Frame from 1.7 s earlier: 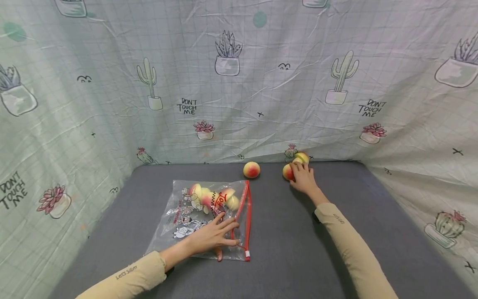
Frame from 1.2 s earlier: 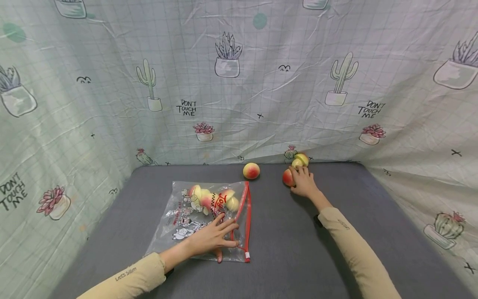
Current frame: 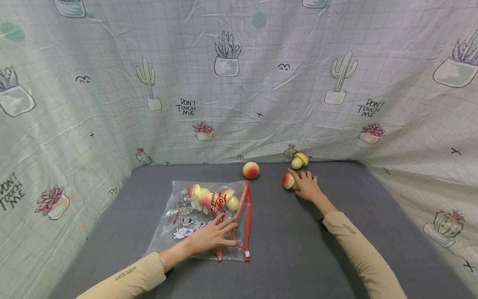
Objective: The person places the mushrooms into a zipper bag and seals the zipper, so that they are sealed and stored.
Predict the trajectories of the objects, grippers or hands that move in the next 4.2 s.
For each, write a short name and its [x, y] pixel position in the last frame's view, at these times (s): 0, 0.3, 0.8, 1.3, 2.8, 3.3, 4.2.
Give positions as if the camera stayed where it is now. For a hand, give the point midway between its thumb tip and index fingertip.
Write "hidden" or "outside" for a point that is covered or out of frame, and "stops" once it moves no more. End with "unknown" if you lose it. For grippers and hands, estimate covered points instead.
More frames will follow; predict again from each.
red-capped yellow toy mushroom: [289, 181] [289, 181] [287, 184] [286, 187] [273, 197] [266, 201] [256, 208]
right hand: [291, 180] [290, 182] [289, 184] [288, 187] [274, 198] [267, 202] [257, 209]

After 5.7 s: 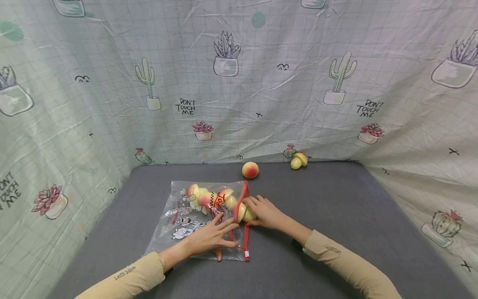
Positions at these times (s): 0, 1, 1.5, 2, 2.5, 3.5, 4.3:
red-capped yellow toy mushroom: [243, 212] [245, 212] [244, 212] [244, 212] [243, 212] [235, 210] [232, 209]
right hand: [243, 214] [251, 216] [255, 223] [257, 225] [256, 225] [248, 222] [246, 219]

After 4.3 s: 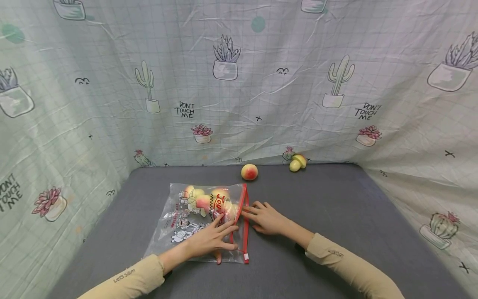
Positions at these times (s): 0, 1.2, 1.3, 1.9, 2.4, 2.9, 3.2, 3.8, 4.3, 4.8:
right hand: [245, 220] [244, 217] [246, 216] [257, 208] [265, 196] [283, 181] [290, 175] [292, 163] stops

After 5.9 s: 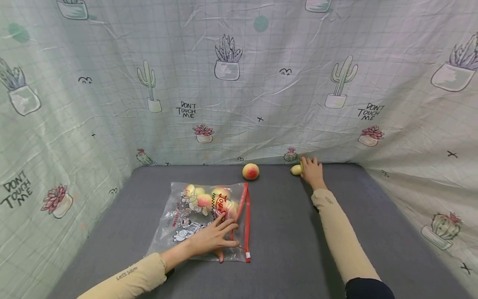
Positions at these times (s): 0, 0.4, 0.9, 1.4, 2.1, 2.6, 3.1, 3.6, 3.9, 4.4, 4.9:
yellow toy mushroom: [299, 169] [300, 169] [300, 173] [297, 178] [291, 186] [283, 187] [276, 192] [265, 198] [261, 199] [255, 204] [250, 212]
left hand: [230, 255] [231, 255] [226, 262] [229, 265] [231, 260] stops
right hand: [301, 167] [300, 166] [300, 171] [295, 177] [285, 186] [278, 189] [271, 194] [263, 202] [261, 204] [260, 209] [256, 214]

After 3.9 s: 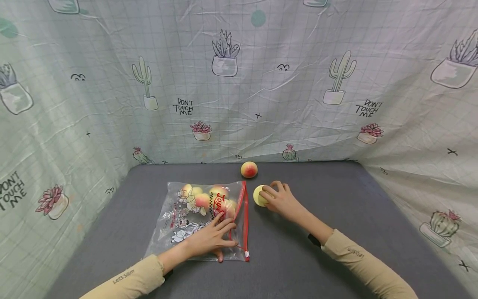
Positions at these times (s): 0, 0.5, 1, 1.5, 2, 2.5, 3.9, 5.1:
yellow toy mushroom: [261, 196] [256, 201] [251, 208] [248, 211] [246, 210] [245, 209] [239, 207] [239, 209]
right hand: [261, 201] [260, 206] [256, 211] [253, 214] [250, 211] [248, 210] [245, 210] [248, 215]

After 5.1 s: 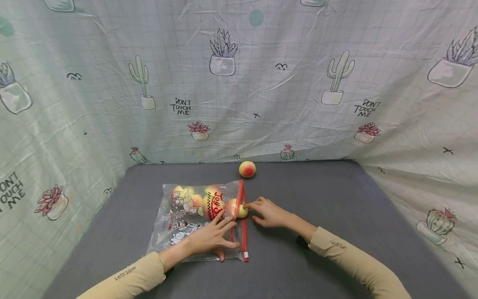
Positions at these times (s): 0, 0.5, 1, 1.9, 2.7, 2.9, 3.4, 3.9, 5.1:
yellow toy mushroom: [238, 208] [235, 210] [231, 209] [227, 211] stops
right hand: [247, 214] [246, 216] [244, 217] [245, 216] [252, 206] [254, 198] [257, 187] [255, 179] [245, 167]

